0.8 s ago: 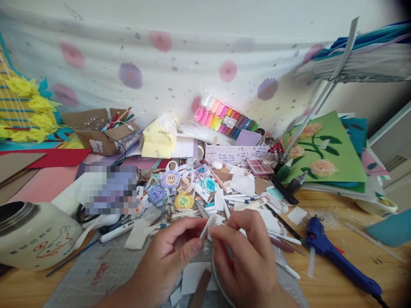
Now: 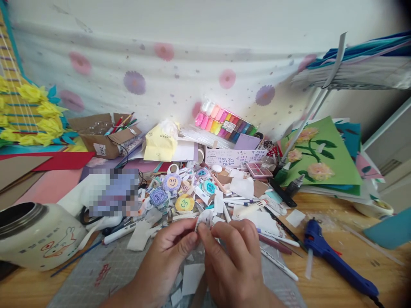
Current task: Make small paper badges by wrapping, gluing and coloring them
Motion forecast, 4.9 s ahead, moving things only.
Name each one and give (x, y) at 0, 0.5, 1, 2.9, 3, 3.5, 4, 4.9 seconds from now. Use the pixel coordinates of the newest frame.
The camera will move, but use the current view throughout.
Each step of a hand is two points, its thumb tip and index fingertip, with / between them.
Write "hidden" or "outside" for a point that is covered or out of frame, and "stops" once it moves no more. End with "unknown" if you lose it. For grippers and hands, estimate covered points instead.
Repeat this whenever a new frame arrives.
white paper-wrapped cardboard badge: (207, 222) (206, 233) (207, 239) (158, 196) (170, 204) (194, 222) (201, 238) (202, 243)
blue hot glue gun: (331, 256) (331, 256) (331, 256) (331, 256) (331, 256) (357, 249) (262, 268) (273, 281)
left hand: (200, 231)/(204, 221) (197, 229)/(202, 220) (199, 234)/(203, 224) (159, 200)/(156, 194) (169, 209)/(168, 195) (189, 230)/(191, 207) (197, 247)/(205, 222) (196, 252)/(207, 225)
right hand: (215, 242)/(204, 232) (226, 230)/(214, 207) (230, 235)/(213, 216) unknown

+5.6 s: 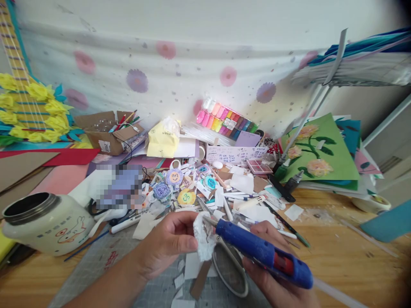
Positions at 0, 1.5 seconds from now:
blue hot glue gun: (263, 253) (271, 267)

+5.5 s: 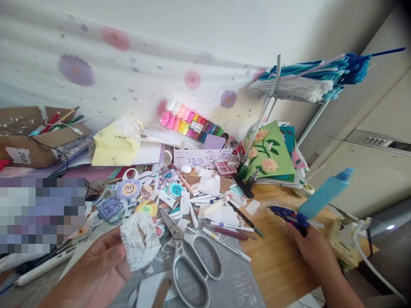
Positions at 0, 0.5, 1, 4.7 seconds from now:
white paper-wrapped cardboard badge: (140, 240) (123, 229) (5, 220) hidden
blue hot glue gun: (292, 218) (283, 226) (266, 242) (266, 242)
left hand: (124, 244)/(140, 224) (109, 232)/(108, 222) outside/(12, 198) unknown

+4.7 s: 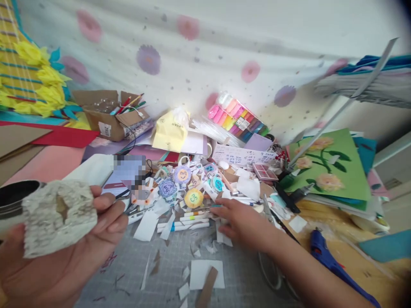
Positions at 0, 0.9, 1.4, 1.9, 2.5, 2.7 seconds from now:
white paper-wrapped cardboard badge: hidden hidden hidden (31, 283) (106, 271) (129, 260)
thin white tissue piece: (249, 187) (252, 180) (247, 187) stops
small white card piece: (146, 226) (146, 226) (146, 226) (148, 227) (190, 240) (190, 240)
right hand: (222, 231)/(210, 217) (260, 174)/(260, 170) (202, 255)/(182, 234) (153, 254)/(139, 237) (215, 304)/(204, 275) (205, 292)/(206, 289)

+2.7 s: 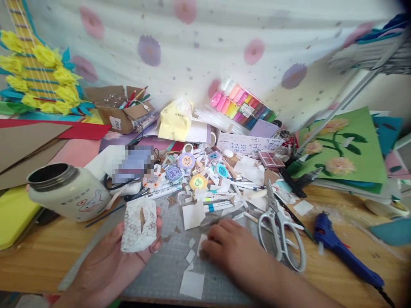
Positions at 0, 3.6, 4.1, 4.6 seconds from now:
thin white tissue piece: (249, 171) (273, 149) (264, 186) (264, 186)
right hand: (207, 257)/(208, 255) (276, 146)/(276, 143) (254, 167)/(253, 165) (243, 159)/(243, 156)

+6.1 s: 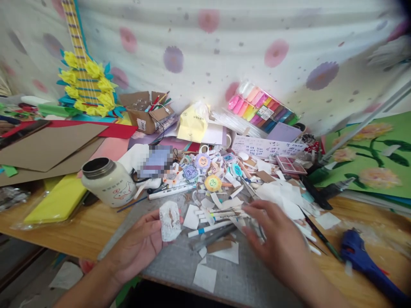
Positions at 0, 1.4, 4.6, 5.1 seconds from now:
white paper-wrapped cardboard badge: (170, 221) (157, 229) hidden hidden
silver scissors: (247, 222) (266, 217) stops
left hand: (167, 224)/(175, 210) (149, 239)/(161, 220) unknown
right hand: (249, 229)/(244, 212) (254, 257)/(245, 248) (228, 166)/(223, 156) (308, 206)/(308, 201)

